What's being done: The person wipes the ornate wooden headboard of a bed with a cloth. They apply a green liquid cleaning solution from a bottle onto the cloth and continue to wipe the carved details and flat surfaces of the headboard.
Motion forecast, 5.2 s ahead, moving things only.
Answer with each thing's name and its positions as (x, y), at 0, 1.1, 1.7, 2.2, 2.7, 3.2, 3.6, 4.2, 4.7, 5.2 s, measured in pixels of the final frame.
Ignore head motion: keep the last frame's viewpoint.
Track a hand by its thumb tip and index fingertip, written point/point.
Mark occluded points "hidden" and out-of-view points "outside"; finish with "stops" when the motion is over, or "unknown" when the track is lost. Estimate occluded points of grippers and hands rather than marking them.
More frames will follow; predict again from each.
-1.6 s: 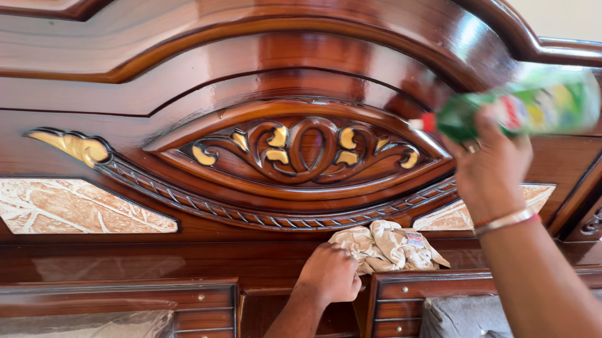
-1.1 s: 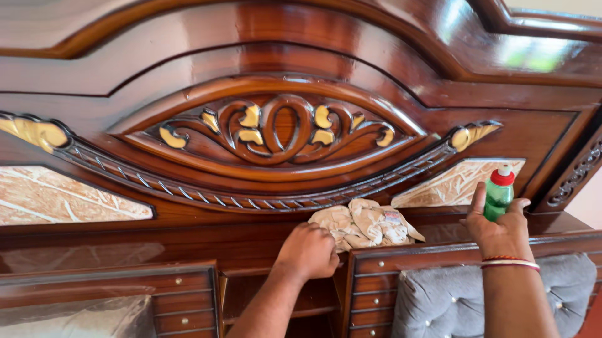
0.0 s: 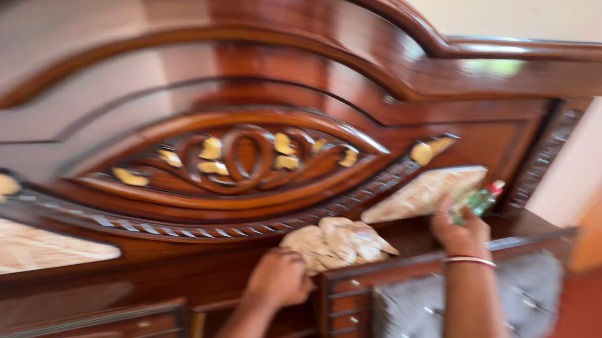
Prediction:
green dish soap bottle with red cap: (473, 205) (433, 227) (405, 212) (406, 213) (398, 215) stops
beige cleaning cloth: (337, 244) (337, 244) (337, 244) (337, 244) (319, 240) (326, 243) (313, 249) (309, 247) stops
left hand: (303, 281)/(297, 277) (307, 268)/(302, 268) (302, 267)/(297, 267) (300, 265)/(295, 267) (296, 255)/(288, 258) (298, 255)/(292, 244) (250, 249)/(247, 245) (196, 261)/(182, 263) stops
right hand: (466, 204)/(458, 198) (417, 217)/(473, 214) (386, 219)/(419, 210) (390, 220)/(425, 213) (330, 243)/(335, 229) (351, 220)/(353, 220) (313, 243)/(324, 232) (321, 235)/(325, 229) stops

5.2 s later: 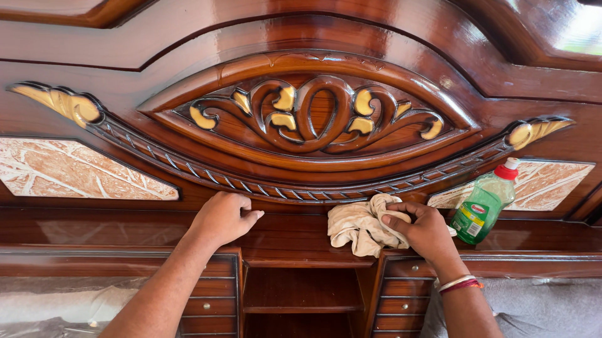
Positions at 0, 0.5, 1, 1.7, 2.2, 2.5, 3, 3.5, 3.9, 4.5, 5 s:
beige cleaning cloth: (369, 225) (369, 225) (369, 225) (349, 225) (322, 232) (325, 232) (345, 216) (391, 201) (371, 199) (342, 190) (312, 192)
right hand: (384, 219)/(389, 211) (390, 214)/(393, 210) (367, 220)/(390, 211) (310, 230)/(336, 225) (346, 226)/(351, 215) (360, 213)/(365, 206) (407, 193)/(402, 183) (454, 120)/(465, 117) (406, 98)/(423, 83) (336, 80)/(339, 56) (277, 82)/(272, 58)

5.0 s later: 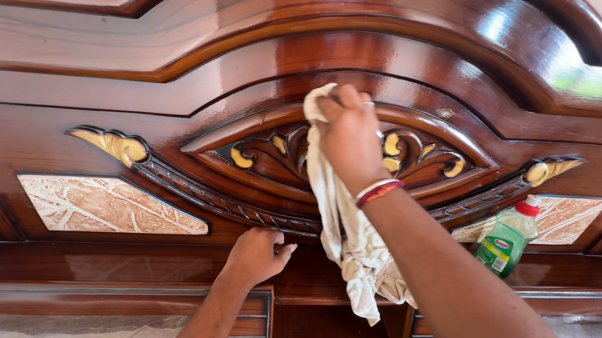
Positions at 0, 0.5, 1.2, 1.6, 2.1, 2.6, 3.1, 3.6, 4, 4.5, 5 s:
beige cleaning cloth: (351, 225) (310, 225) (288, 232) (268, 236) (274, 249) (286, 247) (274, 247) (254, 246) (263, 251) (279, 256) (247, 247)
left hand: (293, 248)/(277, 254) (291, 249)/(278, 252) (277, 240)/(267, 243) (245, 216)/(243, 224) (241, 213)/(238, 225) (241, 216)/(237, 223) (229, 211)/(225, 214) (202, 209)/(200, 217) (202, 210)/(197, 220) (203, 212)/(198, 222) (207, 211)/(203, 219)
right hand: (318, 122)/(316, 103) (278, 128)/(264, 116) (234, 141)/(222, 133) (203, 162)/(193, 144) (234, 180)/(227, 161) (283, 197)/(276, 175) (259, 188)/(244, 165) (191, 161)/(183, 144) (230, 194)/(224, 174) (262, 211)/(256, 197) (192, 187)/(189, 171)

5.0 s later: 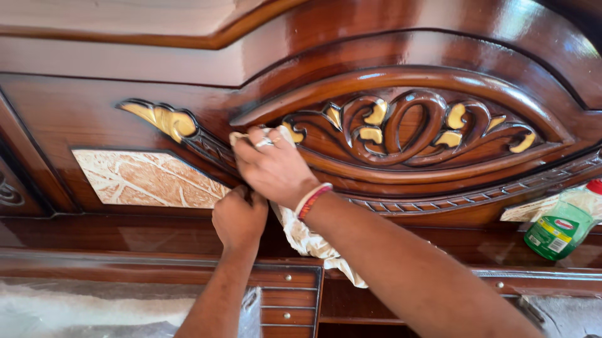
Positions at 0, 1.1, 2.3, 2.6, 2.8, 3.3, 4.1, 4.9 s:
beige cleaning cloth: (303, 227) (368, 184) (443, 221) (453, 226) (450, 226) (428, 241) (413, 244) (411, 241)
left hand: (256, 190)/(250, 198) (249, 198)/(244, 211) (293, 211)/(289, 193) (293, 208)/(289, 195) (294, 207)/(290, 195) (293, 207)/(289, 196) (287, 206)/(284, 197) (287, 208)/(285, 198)
right hand: (248, 165)/(243, 149) (412, 59)/(390, 48) (561, 121)/(576, 104) (587, 136)/(600, 125) (585, 140)/(596, 142) (501, 173)/(508, 187) (449, 191)/(464, 193) (423, 189)/(423, 167)

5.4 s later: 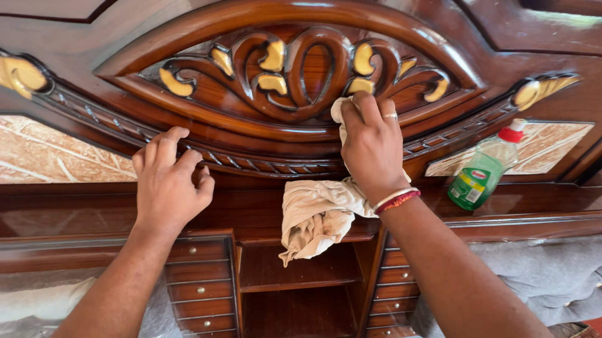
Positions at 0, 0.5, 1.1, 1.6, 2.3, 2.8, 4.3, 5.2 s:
beige cleaning cloth: (329, 199) (329, 197) (316, 200) (319, 197) (311, 202) (334, 197) (362, 195) (325, 202)
right hand: (352, 119)/(345, 101) (330, 126)/(336, 116) (320, 115)/(313, 91) (309, 115)/(307, 106) (296, 123)/(287, 109) (363, 116)/(353, 100) (466, 114)/(461, 98) (341, 140)/(345, 127)

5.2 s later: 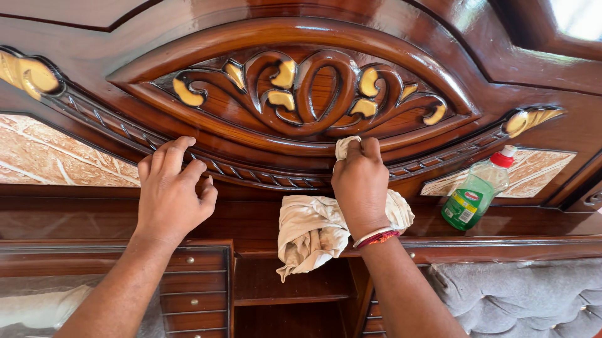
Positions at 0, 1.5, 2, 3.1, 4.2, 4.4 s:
beige cleaning cloth: (327, 218) (333, 210) (294, 196) (287, 216) (251, 203) (254, 202)
left hand: (206, 183)/(201, 173) (210, 185)/(203, 176) (217, 186)/(204, 155) (248, 179)/(247, 153) (219, 152)/(211, 126) (215, 140)/(215, 125)
right hand: (346, 157)/(350, 146) (276, 158)/(286, 155) (205, 145)/(212, 141) (268, 168)/(251, 130) (388, 192)/(390, 187) (388, 193)/(391, 189)

